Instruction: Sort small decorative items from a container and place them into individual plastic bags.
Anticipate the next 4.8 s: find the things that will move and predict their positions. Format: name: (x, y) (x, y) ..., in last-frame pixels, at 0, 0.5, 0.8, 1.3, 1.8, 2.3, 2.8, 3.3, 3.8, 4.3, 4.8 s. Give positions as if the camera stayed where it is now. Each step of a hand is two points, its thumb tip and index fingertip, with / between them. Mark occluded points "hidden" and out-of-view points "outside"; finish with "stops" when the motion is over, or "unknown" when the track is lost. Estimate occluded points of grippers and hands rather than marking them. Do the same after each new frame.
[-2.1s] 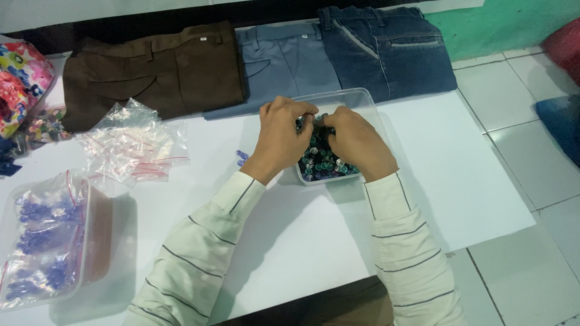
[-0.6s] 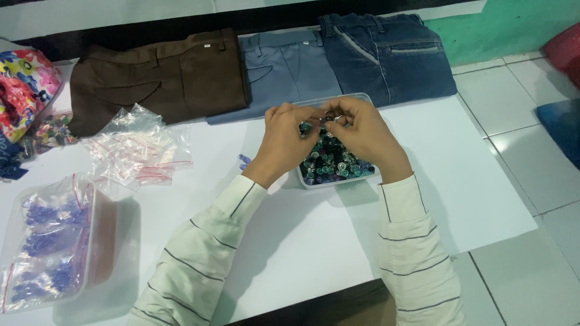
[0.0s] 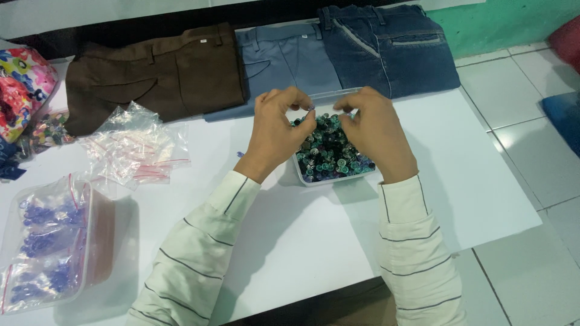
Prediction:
small purple button: (312, 109) (315, 111) (316, 113) (314, 112) (317, 114) (265, 121) (243, 154) (227, 180) (227, 175) (234, 176) hidden
small purple button: hidden hidden hidden (322, 112) (325, 113) (302, 111) (267, 146) (240, 174) (247, 165) (249, 174) (249, 174)
left hand: (312, 114)/(313, 108) (316, 118)/(316, 110) (314, 117)/(317, 109) (310, 118)/(316, 108) (313, 120)/(318, 111) (263, 125)/(265, 118) (235, 185)/(233, 174) (232, 183)/(235, 176) (228, 182)/(228, 170) (229, 182)/(232, 172) (231, 176)/(234, 157)
right hand: (342, 118)/(335, 108) (340, 132)/(334, 129) (338, 140)/(330, 137) (330, 118)/(321, 105) (330, 119)/(320, 102) (303, 117)/(300, 107) (225, 186)/(221, 182) (240, 179)/(239, 173) (248, 170)/(244, 162) (248, 167)/(242, 166) (230, 181)/(222, 173)

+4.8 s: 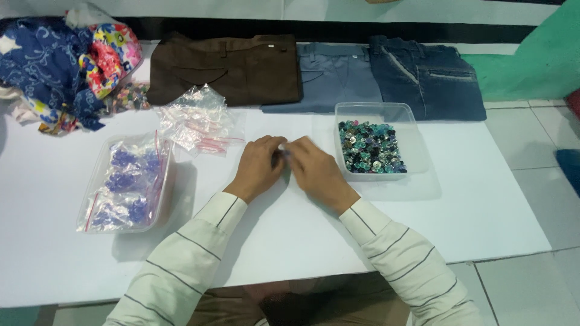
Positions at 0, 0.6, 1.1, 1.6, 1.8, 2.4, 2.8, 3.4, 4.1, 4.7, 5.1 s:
small purple button: hidden hidden hidden hidden hidden hidden hidden (366, 125) (375, 113) (364, 118) (360, 119)
left hand: (281, 157)/(285, 142) (289, 155)/(293, 148) (286, 152)/(290, 147) (284, 149)/(288, 144) (296, 142)/(303, 138) (365, 111)/(374, 107) (340, 122)/(355, 116) (338, 125)/(351, 120) (374, 119)/(370, 118) (363, 124)/(363, 115) (357, 125)/(361, 115)
right hand: (290, 155)/(283, 148) (350, 154)/(346, 142) (377, 136)/(370, 130) (384, 134)/(378, 133) (386, 130)/(381, 130) (384, 132)/(376, 134) (374, 137)/(356, 126) (372, 129)/(363, 125) (379, 118)/(372, 106) (390, 140)/(384, 136) (387, 125)/(381, 121)

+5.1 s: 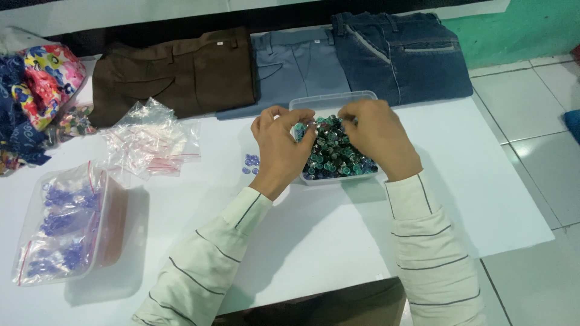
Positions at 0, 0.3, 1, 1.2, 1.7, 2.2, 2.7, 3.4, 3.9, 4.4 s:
small purple button: (314, 121) (312, 123) (314, 121) (315, 121) (266, 140) (252, 161) (241, 179) (239, 179) hidden hidden
small purple button: hidden hidden (322, 122) (321, 120) (279, 142) (243, 172) (244, 177) (246, 181) hidden hidden
left hand: (311, 129)/(314, 118) (309, 133)/(313, 121) (311, 129)/(317, 117) (313, 128)/(319, 116) (265, 147)/(267, 134) (239, 188)/(244, 176) (237, 186)/(242, 172) (235, 186)/(235, 174) (229, 187)/(229, 170) (236, 184)/(238, 175)
right hand: (348, 123)/(341, 119) (340, 143)/(334, 135) (324, 125)/(320, 117) (324, 123)/(317, 114) (280, 149)/(272, 141) (245, 189)/(240, 183) (249, 183)/(244, 176) (244, 187)/(247, 170) (241, 194)/(246, 173) (240, 200)/(243, 179)

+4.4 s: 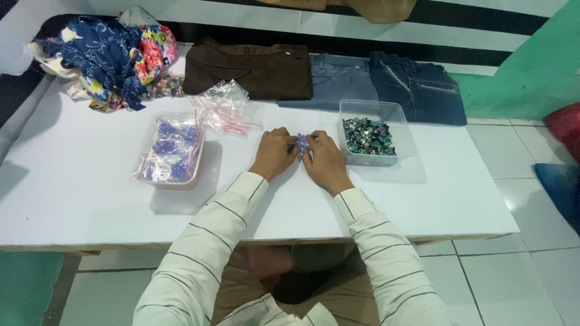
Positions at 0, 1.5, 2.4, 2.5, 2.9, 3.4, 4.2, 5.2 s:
small clear zip bag: hidden (265, 111) (298, 102) (297, 102) (297, 113) (302, 117) (299, 119) (292, 122)
left hand: (295, 146)/(296, 140) (266, 120)/(270, 118) (292, 115)/(294, 102) (293, 117)/(297, 102) (296, 121)/(296, 102) (305, 134)/(306, 103) (306, 130)/(303, 108) (295, 128)/(292, 107)
right hand: (305, 150)/(306, 138) (307, 150)/(308, 139) (297, 115)/(299, 97) (298, 114)/(299, 101) (302, 115)/(297, 108) (305, 116)/(303, 109) (305, 111)/(303, 109) (307, 136)/(309, 128)

